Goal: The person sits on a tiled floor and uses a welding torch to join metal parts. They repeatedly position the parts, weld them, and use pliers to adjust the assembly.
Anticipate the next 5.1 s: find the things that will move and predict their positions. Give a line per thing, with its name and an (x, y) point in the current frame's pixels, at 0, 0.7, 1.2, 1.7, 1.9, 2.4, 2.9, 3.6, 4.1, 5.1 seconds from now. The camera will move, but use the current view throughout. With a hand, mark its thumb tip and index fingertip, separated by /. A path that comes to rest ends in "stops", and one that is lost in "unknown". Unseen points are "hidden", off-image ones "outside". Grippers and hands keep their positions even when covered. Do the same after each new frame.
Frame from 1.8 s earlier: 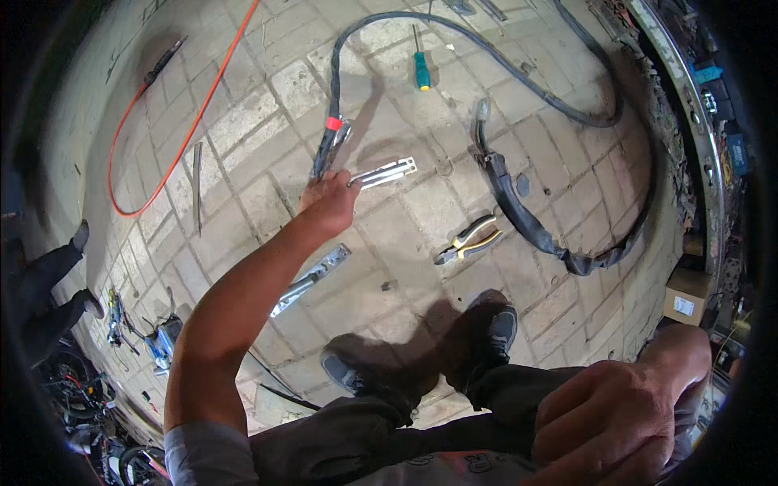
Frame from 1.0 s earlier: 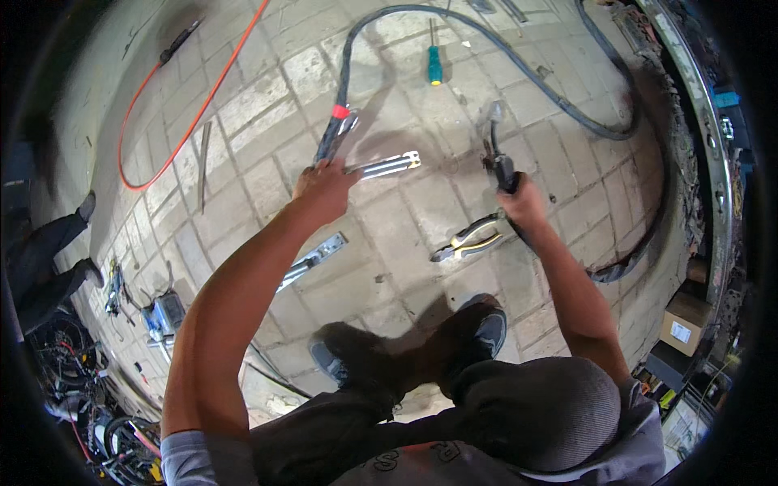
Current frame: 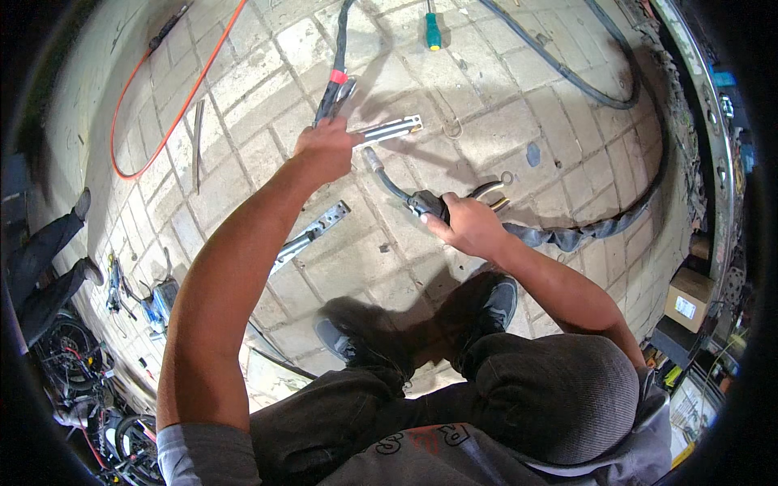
left hand: (336, 151)/(361, 140) (337, 151)/(361, 140) (339, 154)/(354, 144) (338, 155)/(351, 140) (341, 145)/(340, 143) (342, 153)/(356, 142) (340, 152)/(360, 138) (335, 153)/(340, 144) (339, 152)/(360, 142) (338, 154)/(338, 146)

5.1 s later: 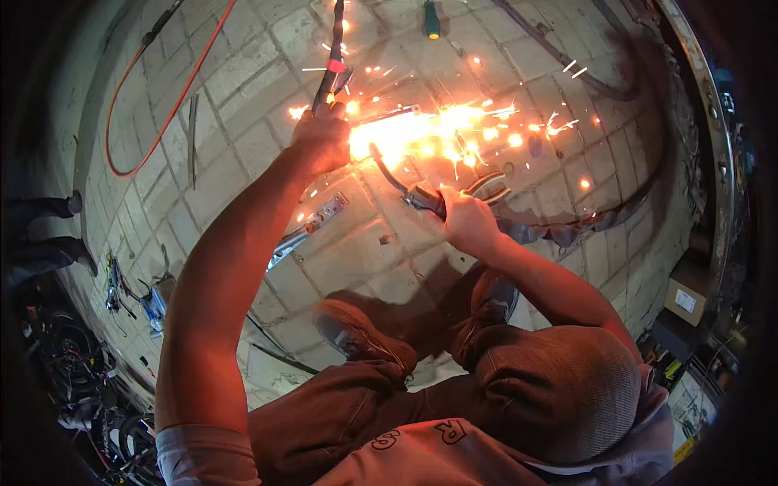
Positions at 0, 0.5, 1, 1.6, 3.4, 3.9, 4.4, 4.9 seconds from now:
black welding torch: (425, 198) (427, 207) (434, 206) (432, 193) (425, 187) (423, 188) (423, 190) (443, 183)
left hand: (334, 145)/(334, 137) (337, 144)/(356, 131) (331, 141)/(351, 122) (339, 135)/(348, 122) (338, 141)/(354, 118) (365, 157)/(357, 121) (350, 134)/(342, 99) (392, 202)/(378, 178)
right hand: (425, 215)/(443, 204) (430, 226)/(448, 212) (433, 224)/(455, 214) (431, 215)/(453, 199) (424, 206)/(445, 191) (424, 207)/(443, 189) (423, 208)/(444, 193) (440, 200)/(464, 192)

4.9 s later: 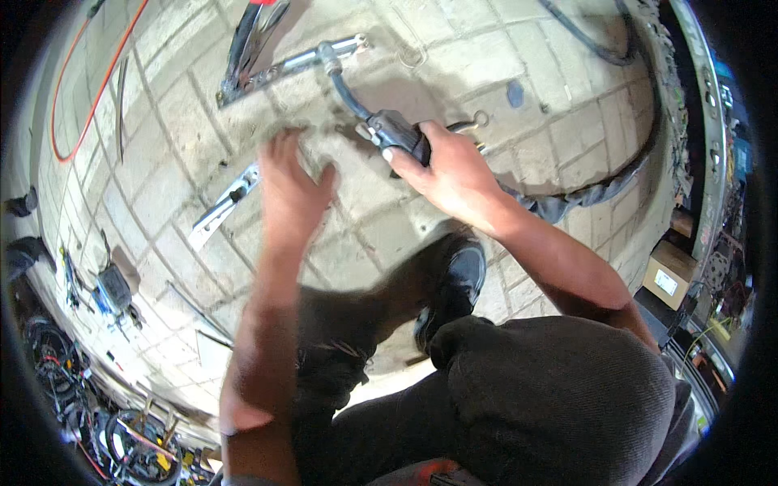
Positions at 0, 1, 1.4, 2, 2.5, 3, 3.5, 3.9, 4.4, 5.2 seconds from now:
black welding torch: (395, 134) (440, 88) (402, 133) (376, 146) (369, 139) (367, 149) stops
yellow and black pliers: (464, 132) (369, 163) (272, 85) (275, 93) stops
left hand: (329, 160)/(312, 131) (363, 184)/(345, 146) (279, 101)/(246, 80) (283, 110)/(257, 80) (308, 117)/(253, 80) (315, 129)/(258, 90) (302, 126)/(267, 102) (313, 127)/(257, 88) (314, 126)/(263, 93) (314, 125)/(256, 86)
right hand: (390, 156)/(423, 146) (438, 106)/(461, 118) (401, 158)/(426, 154) (378, 171)/(404, 157) (369, 161)/(396, 146) (368, 172)/(394, 153) (368, 172)/(377, 156) (367, 172)/(388, 149) stops

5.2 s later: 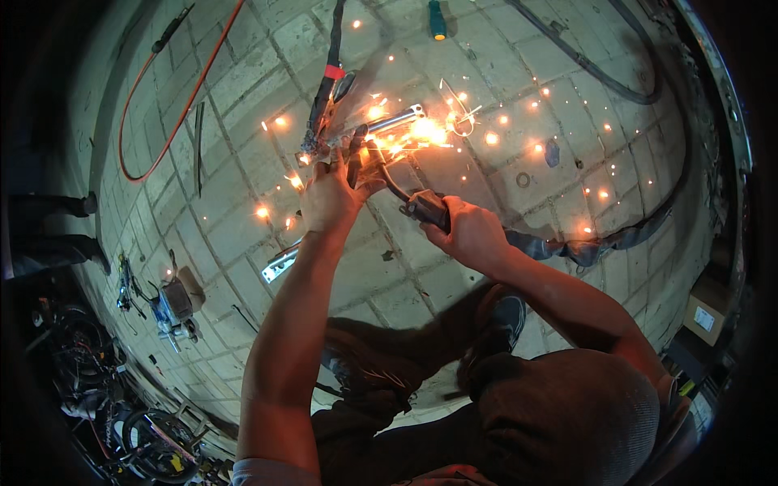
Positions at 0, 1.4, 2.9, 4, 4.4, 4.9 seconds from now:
black welding torch: (427, 208) (426, 207) (486, 212) (510, 197) (512, 197) (503, 195)
yellow and black pliers: (355, 159) (356, 160) (379, 196) (400, 252) stops
ground clamp with red tape: (325, 103) (325, 103) (325, 103) (315, 127) (313, 137) (310, 129)
left hand: (385, 185)/(334, 146) (385, 186)/(333, 148) (385, 215)/(358, 180) (326, 80)/(311, 76) (316, 79)/(305, 82) (401, 289)/(384, 249)
right hand: (428, 227)/(447, 209) (430, 228)/(445, 205) (483, 231)/(491, 222) (511, 211)/(512, 218) (512, 211)/(513, 221) (505, 212)/(507, 215)

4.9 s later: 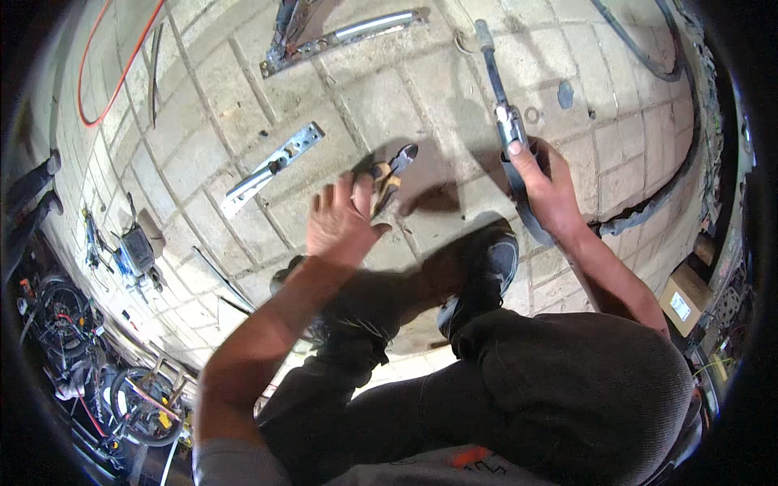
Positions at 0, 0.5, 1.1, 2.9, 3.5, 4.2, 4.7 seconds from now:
black welding torch: (511, 128) (516, 128) (515, 133) (479, 119) (457, 68) (448, 58) (446, 56)
yellow and black pliers: (385, 177) (295, 146) (232, 103) (218, 89) (215, 91) (217, 99) (221, 96)
metal bracket with shiny tube: (342, 36) (342, 36) (282, 62) (320, 31) stops
left hand: (379, 224)/(362, 176) (294, 183)/(288, 166) (207, 144)/(213, 107) (181, 131)/(190, 98) (183, 131)/(190, 99) (194, 127)/(194, 107) (203, 129)/(200, 111)
right hand: (513, 147)/(511, 151) (519, 146)/(516, 159) (517, 146)/(514, 162) (481, 116)/(500, 145) (464, 79)/(495, 116) (451, 62)/(498, 105) (451, 61)/(488, 100)

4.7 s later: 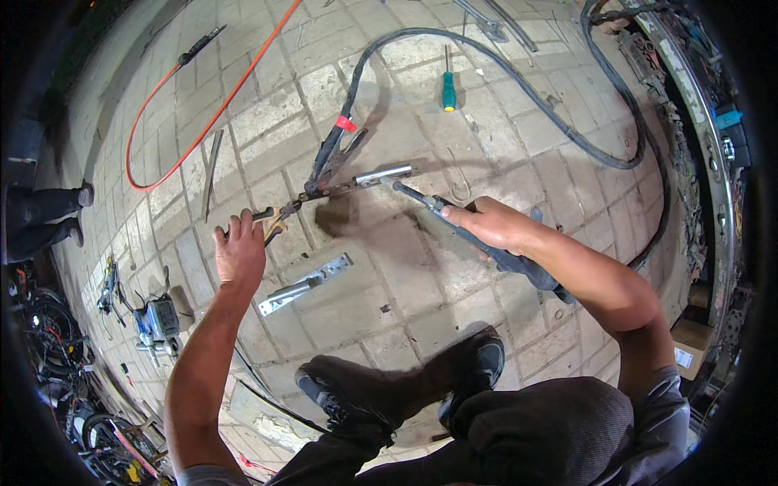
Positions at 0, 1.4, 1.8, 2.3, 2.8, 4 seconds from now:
right hand: (445, 213)/(472, 238) (450, 214)/(471, 235) (449, 214)/(471, 233) (445, 210)/(465, 234) (445, 211)/(468, 238) (439, 213)/(458, 213)

